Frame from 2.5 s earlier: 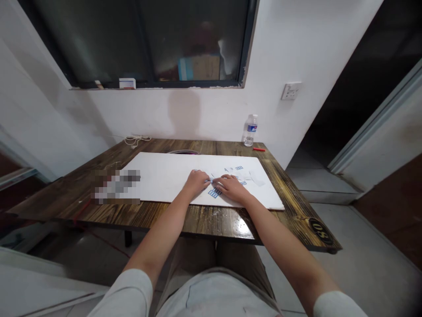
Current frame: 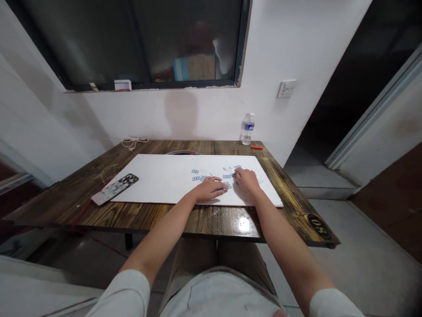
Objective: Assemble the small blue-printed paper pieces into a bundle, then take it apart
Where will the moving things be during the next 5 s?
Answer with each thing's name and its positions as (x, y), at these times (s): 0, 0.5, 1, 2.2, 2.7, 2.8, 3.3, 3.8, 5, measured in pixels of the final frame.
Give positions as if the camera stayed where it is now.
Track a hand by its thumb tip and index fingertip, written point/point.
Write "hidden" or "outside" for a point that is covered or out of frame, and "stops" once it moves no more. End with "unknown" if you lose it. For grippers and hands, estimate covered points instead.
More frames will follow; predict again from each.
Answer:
left hand: (224, 193)/(229, 190) (225, 193)/(228, 192) (223, 189)/(227, 190) (222, 192)/(227, 191) (221, 192)/(226, 191) (221, 192)/(226, 191) (221, 188)/(223, 188) (212, 176)/(213, 179) (210, 175)/(211, 178)
right hand: (239, 174)/(234, 171) (227, 177)/(225, 175) (232, 174)/(229, 178) (245, 170)/(242, 177) (245, 172)/(243, 173) unknown

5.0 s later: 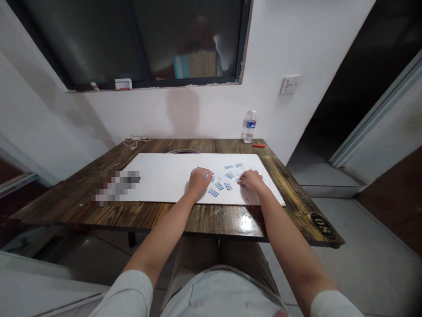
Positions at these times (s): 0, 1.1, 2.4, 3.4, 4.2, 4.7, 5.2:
bundle of blue-printed paper pieces: hidden hidden (187, 169) (197, 163) stops
small blue-printed paper piece: (228, 186) (228, 186) (229, 185) (206, 166) (201, 165) hidden hidden
left hand: (211, 173)/(212, 177) (224, 184)/(222, 182) (188, 163)/(186, 165) (198, 163)/(198, 165) (201, 164)/(200, 167) (196, 164)/(197, 167) (196, 165)/(198, 168)
right hand: (239, 183)/(240, 182) (224, 176)/(227, 175) (229, 189)/(229, 184) (203, 165)/(210, 164) (202, 162)/(202, 163) (214, 194)/(209, 190) (213, 192)/(211, 189)

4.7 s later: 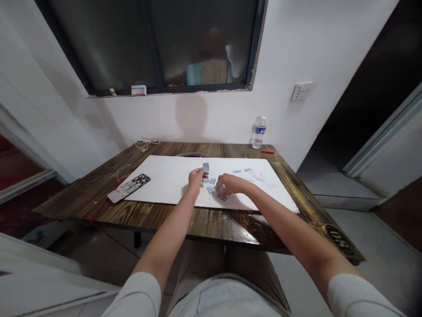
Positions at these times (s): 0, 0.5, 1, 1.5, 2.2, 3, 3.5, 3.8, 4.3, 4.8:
bundle of blue-printed paper pieces: (206, 167) (206, 167) (212, 171) (213, 171) (203, 166) (211, 168) (210, 168) (208, 168) (210, 169) (213, 174)
small blue-printed paper piece: (222, 195) (221, 195) (213, 170) hidden hidden hidden hidden hidden hidden hidden
small blue-printed paper piece: (228, 190) (228, 190) (228, 190) (228, 190) (228, 190) (228, 190) (228, 190) (228, 190) (223, 186) (214, 171)
small blue-printed paper piece: (210, 189) (210, 189) (210, 189) (210, 189) (211, 187) (213, 167) hidden hidden hidden hidden
left hand: (205, 167)/(206, 170) (205, 168)/(207, 171) (212, 169)/(212, 172) (215, 169)/(214, 174) (204, 167)/(204, 170) (213, 170)/(211, 173) (212, 169)/(210, 174) (210, 169)/(209, 173) (210, 170)/(210, 174) (212, 172)/(212, 177)
right hand: (223, 198)/(217, 193) (221, 196)/(219, 193) (214, 168)/(215, 169) (214, 167)/(217, 168) (211, 194)/(208, 187) (215, 168)/(215, 168) (213, 175)/(216, 174) (228, 192)/(223, 185) (223, 185)/(222, 184) (214, 170)/(216, 165)

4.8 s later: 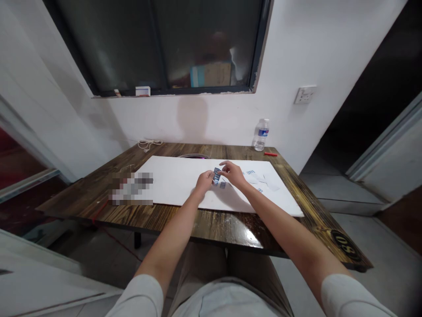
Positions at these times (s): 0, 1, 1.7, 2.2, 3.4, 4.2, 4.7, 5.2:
small blue-printed paper piece: (222, 185) (222, 185) (222, 180) (222, 174) hidden hidden hidden hidden
small blue-printed paper piece: (215, 183) (215, 183) (215, 183) hidden (216, 184) (215, 186) (219, 184) (223, 173)
right hand: (218, 171)/(219, 167) (220, 174)/(220, 170) (223, 179)/(222, 180) (224, 172)/(226, 175) (218, 188)/(212, 184) (218, 188)/(212, 184) (217, 187)/(217, 186) (223, 173)/(226, 174)

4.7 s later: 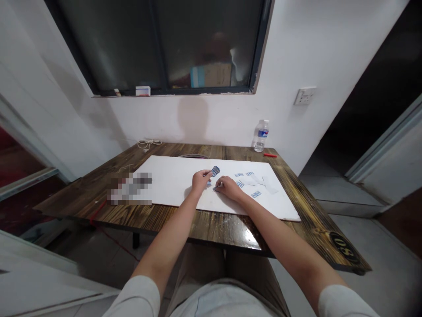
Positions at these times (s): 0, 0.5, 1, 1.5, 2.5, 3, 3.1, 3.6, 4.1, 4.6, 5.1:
bundle of blue-printed paper pieces: (216, 171) (221, 173) (225, 171) (226, 172) (219, 176) stops
small blue-printed paper piece: (218, 185) (222, 173) hidden hidden hidden hidden hidden hidden hidden hidden hidden
small blue-printed paper piece: (209, 185) (209, 184) (208, 183) (208, 182) (217, 177) hidden hidden hidden hidden hidden hidden
small blue-printed paper piece: hidden hidden hidden (207, 176) (207, 176) (207, 176) (207, 176) (208, 177) (205, 176) (216, 172) (220, 175)
left hand: (212, 173)/(212, 172) (219, 175)/(218, 174) (216, 172)/(217, 173) (209, 184)/(208, 183) (217, 174)/(214, 176) (203, 170)/(201, 169) (203, 173)/(202, 169) (209, 181)/(210, 181) (205, 176)/(206, 177) (216, 173)/(215, 174) (219, 179)/(217, 178)
right hand: (216, 188)/(216, 187) (222, 174)/(225, 175) (225, 171)/(225, 174) (226, 171)/(227, 173) (219, 176)/(220, 180) stops

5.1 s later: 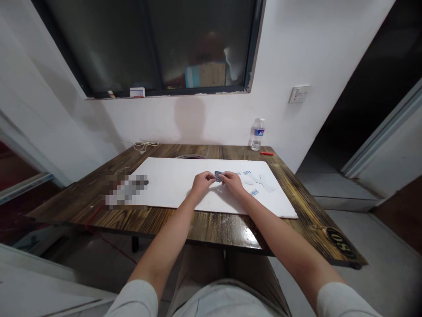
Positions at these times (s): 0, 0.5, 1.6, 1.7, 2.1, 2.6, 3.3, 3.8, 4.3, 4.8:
bundle of blue-printed paper pieces: (218, 176) (217, 174) (210, 172) (209, 171) (210, 172) (209, 172) (210, 171) (212, 173) (219, 175) (218, 176)
small blue-printed paper piece: hidden hidden (235, 178) hidden hidden hidden (233, 171) (223, 175) (221, 174) hidden
left hand: (216, 179)/(215, 178) (216, 176)/(214, 175) (209, 173)/(207, 174) (209, 173)/(207, 174) (209, 174)/(208, 174) (209, 174)/(207, 174) (209, 173)/(208, 174) (212, 175)/(210, 176) (220, 178)/(216, 179) (220, 177)/(216, 177)
right hand: (218, 175)/(219, 179) (222, 172)/(220, 174) (240, 178)/(237, 180) (240, 177)/(237, 179) (240, 176)/(236, 176) (241, 176)/(237, 171) (236, 174)/(230, 173) (221, 175)/(224, 177) (218, 175)/(222, 175) (222, 172)/(224, 176)

